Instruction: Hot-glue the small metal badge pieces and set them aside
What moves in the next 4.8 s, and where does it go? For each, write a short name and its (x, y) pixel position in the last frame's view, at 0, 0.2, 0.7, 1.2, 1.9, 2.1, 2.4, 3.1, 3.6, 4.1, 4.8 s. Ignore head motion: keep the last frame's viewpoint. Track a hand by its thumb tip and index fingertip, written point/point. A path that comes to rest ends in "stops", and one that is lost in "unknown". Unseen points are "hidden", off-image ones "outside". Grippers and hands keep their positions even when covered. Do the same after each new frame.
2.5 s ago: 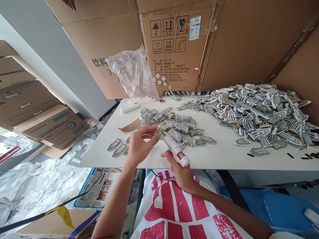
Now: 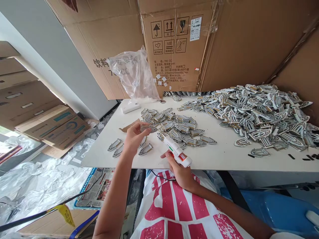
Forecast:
arch-shaped metal badge: (145, 127) (148, 129) (157, 136) (158, 137) (158, 131) (156, 130) (154, 129) (155, 131) (159, 140) stops
left hand: (152, 129)/(150, 126) (155, 130)/(151, 126) (161, 136)/(157, 130) (161, 137)/(155, 128) (158, 134)/(157, 126) (158, 132)/(154, 124) (159, 131)/(157, 129) (158, 131)/(157, 130) (162, 137)/(160, 135) stops
right hand: (166, 152)/(163, 158) (166, 152)/(163, 158) (167, 152)/(165, 158) (168, 152)/(169, 162) (165, 151)/(163, 154) (166, 153)/(163, 151) (167, 153)/(165, 152) (167, 153)/(164, 156) (167, 153)/(164, 158) (167, 152)/(168, 162) (167, 152)/(165, 158)

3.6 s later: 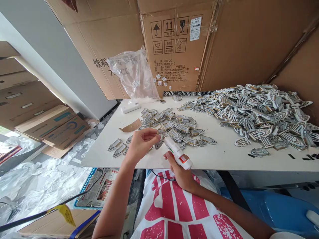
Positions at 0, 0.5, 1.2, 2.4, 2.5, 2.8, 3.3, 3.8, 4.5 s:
arch-shaped metal badge: (159, 139) (159, 140) (158, 139) (112, 134) (110, 136) (111, 139) hidden hidden hidden
left hand: (162, 136)/(160, 135) (162, 137)/(160, 136) (161, 138)/(159, 136) (112, 133)/(113, 132) (114, 136)/(111, 134) (115, 143)/(111, 141) (119, 145)/(116, 142) (119, 144)/(115, 145) (119, 139)/(115, 137)

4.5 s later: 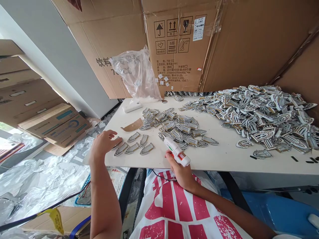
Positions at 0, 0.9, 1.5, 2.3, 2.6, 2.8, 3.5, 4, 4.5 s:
arch-shaped metal badge: (134, 137) (124, 142) hidden hidden hidden hidden hidden hidden hidden
arch-shaped metal badge: (132, 149) (132, 149) (132, 149) (128, 143) (121, 143) (123, 143) (124, 145) (123, 144) (119, 146)
left hand: (121, 138)/(117, 136) (126, 145)/(124, 143) (123, 148)/(122, 145) (129, 147)/(128, 145) (120, 147)/(118, 146) (122, 148)/(121, 145) (122, 151)/(121, 149) (122, 150)/(122, 145) (150, 150)/(148, 147)

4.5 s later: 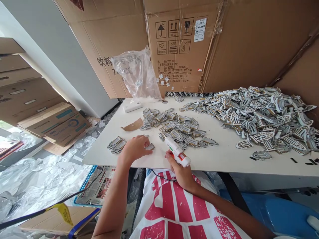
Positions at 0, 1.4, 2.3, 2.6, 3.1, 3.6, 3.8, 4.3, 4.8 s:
arch-shaped metal badge: (146, 139) (138, 133) (113, 139) (115, 138) (114, 139) hidden hidden hidden hidden
arch-shaped metal badge: (150, 147) (138, 134) (114, 140) (115, 140) (115, 141) hidden hidden hidden hidden
left hand: (150, 150)/(148, 147) (140, 136)/(138, 134) (117, 139)/(114, 138) (117, 137)/(114, 138) (117, 137)/(119, 135) (118, 139)/(123, 139) (120, 138)/(124, 140) (121, 133)/(123, 136) (129, 124)/(132, 124)

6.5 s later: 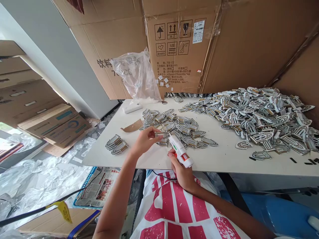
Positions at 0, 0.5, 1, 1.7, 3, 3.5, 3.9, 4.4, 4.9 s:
white hot glue gun: (180, 151) (180, 151) (181, 151) (181, 152) (180, 149) (197, 146) (199, 143) (202, 141) (198, 141)
arch-shaped metal badge: (161, 134) (162, 133) (164, 137) (164, 137) (162, 133) (169, 141) (174, 142) stops
left hand: (164, 137)/(161, 133) (165, 135)/(159, 136) (166, 137)/(160, 137) (167, 137)/(161, 137) (161, 135)/(159, 135) (171, 141)/(166, 141) (175, 145)/(173, 141) (168, 148)/(167, 139) (161, 137)/(157, 135)
right hand: (170, 152)/(169, 155) (169, 152)/(167, 156) (170, 150)/(168, 158) (171, 151)/(169, 159) (170, 152)/(165, 150) (181, 144)/(177, 150) (182, 141)/(182, 151) (185, 139)/(184, 147) (183, 139)/(183, 145)

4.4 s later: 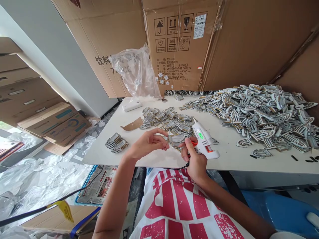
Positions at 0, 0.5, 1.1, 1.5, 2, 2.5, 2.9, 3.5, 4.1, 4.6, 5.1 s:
white hot glue gun: (203, 139) (199, 139) (198, 138) (192, 139) (190, 142) (182, 150) stops
arch-shaped metal badge: (176, 139) (175, 141) (174, 141) (172, 146) (157, 132) (161, 131) (160, 136) (161, 137) (161, 137) (158, 133) (144, 138)
left hand: (169, 146)/(168, 137) (161, 135)/(157, 133) (155, 131)/(158, 128) (171, 146)/(172, 139) (165, 134)/(163, 130) (163, 131)/(161, 127) (164, 133)/(161, 130) (164, 134)/(161, 131) (164, 135)/(160, 132) (161, 135)/(159, 132) (142, 139)/(145, 137)
right hand: (186, 137)/(185, 145) (184, 137)/(184, 143) (183, 138)/(183, 142) (179, 139)/(178, 142) (178, 142)/(173, 149) (170, 150)/(167, 158) (170, 150)/(167, 159) (171, 149)/(172, 160) (170, 149)/(170, 159) (167, 150)/(167, 155) (170, 149)/(169, 148)

